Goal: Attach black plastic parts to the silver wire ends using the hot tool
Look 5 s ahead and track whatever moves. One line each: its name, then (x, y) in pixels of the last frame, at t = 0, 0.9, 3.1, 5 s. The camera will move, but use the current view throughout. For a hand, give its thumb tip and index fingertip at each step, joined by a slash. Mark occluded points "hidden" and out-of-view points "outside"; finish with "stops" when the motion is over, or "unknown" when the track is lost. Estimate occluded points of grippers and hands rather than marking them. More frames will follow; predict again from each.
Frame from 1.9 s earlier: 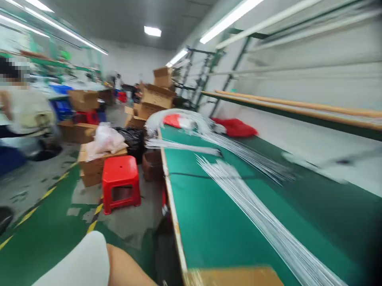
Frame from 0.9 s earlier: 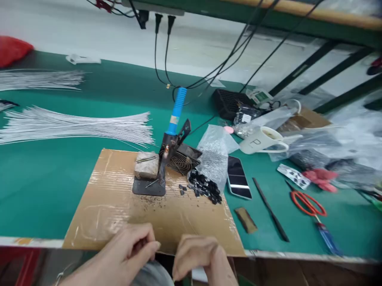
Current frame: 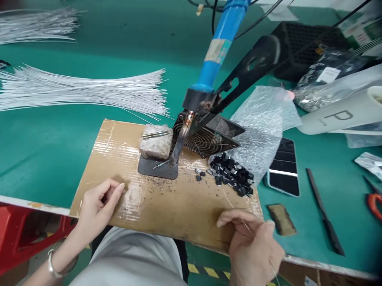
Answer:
thin piece of solder wire: (234, 210) (225, 205) hidden hidden
right hand: (269, 222)/(227, 214) (260, 233)/(218, 219) unknown

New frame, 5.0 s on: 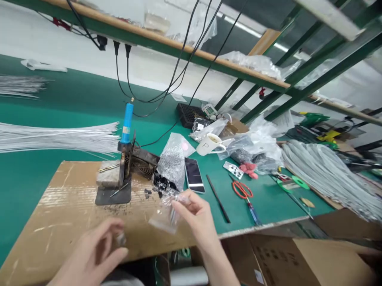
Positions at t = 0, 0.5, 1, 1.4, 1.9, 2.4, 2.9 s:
small clear bag of metal tips: (169, 213) (129, 238) (131, 240) (130, 241) (133, 254) (134, 246) (138, 250)
left hand: (123, 242)/(121, 229) (130, 229)/(126, 233) (132, 226)/(121, 239) (132, 227)/(123, 240) (128, 230)/(122, 247) (124, 227)/(119, 243) (128, 234)/(124, 251)
right hand: (170, 200)/(176, 206) (149, 247)/(138, 238) (139, 254)/(134, 254) (140, 252)/(136, 256) (146, 249)/(146, 260) (144, 243)/(146, 236) (141, 245)/(140, 244)

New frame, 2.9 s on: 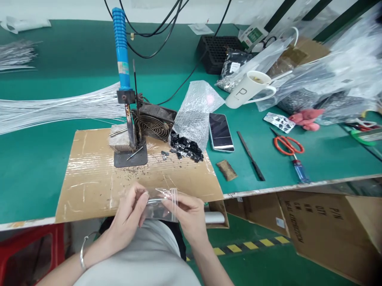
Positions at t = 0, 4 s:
right hand: (161, 201)/(160, 200) (282, 165)/(275, 171)

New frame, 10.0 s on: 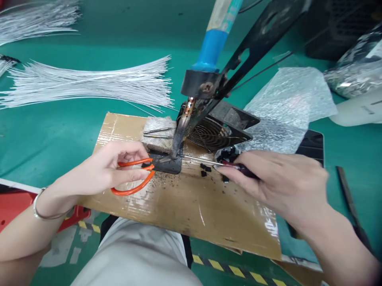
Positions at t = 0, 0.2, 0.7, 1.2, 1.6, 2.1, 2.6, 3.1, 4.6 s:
orange-handled scissors: (137, 172) (136, 172) (135, 182) (134, 185) (136, 188) (141, 171) (135, 171) (108, 158) (105, 158)
red and blue handled screwdriver: hidden (222, 167) (221, 166) (221, 169) (224, 167) (270, 179) (265, 188) (268, 197) (177, 219)
shiny new soldering tip: (158, 137) (158, 137) (158, 137) (158, 137) (158, 137) (158, 137) (158, 137) (158, 137) (156, 210)
left hand: (150, 170)/(145, 171) (149, 169)/(145, 171) (148, 179)/(138, 183) (148, 184)/(136, 185) (148, 186)/(135, 188) (139, 169)/(140, 169) (134, 169)/(129, 173) (112, 156)/(108, 158) unknown

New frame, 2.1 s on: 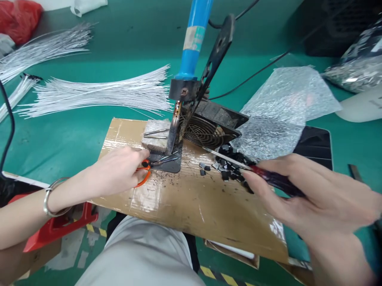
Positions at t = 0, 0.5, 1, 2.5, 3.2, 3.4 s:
orange-handled scissors: (143, 169) (137, 169) (114, 158) stops
red and blue handled screwdriver: (260, 172) (259, 184) (268, 195) (175, 213) (192, 193) (193, 194)
shiny new soldering tip: (156, 137) (156, 137) (156, 137) (154, 202) (174, 188) (176, 188)
left hand: (141, 167)/(142, 168) (137, 167)/(132, 171) (117, 156)/(114, 159) unknown
right hand: (240, 160)/(254, 169) (241, 174)/(256, 179) (255, 190)/(259, 193) (145, 215)/(149, 219) (173, 189)/(179, 197) (174, 188)/(181, 198)

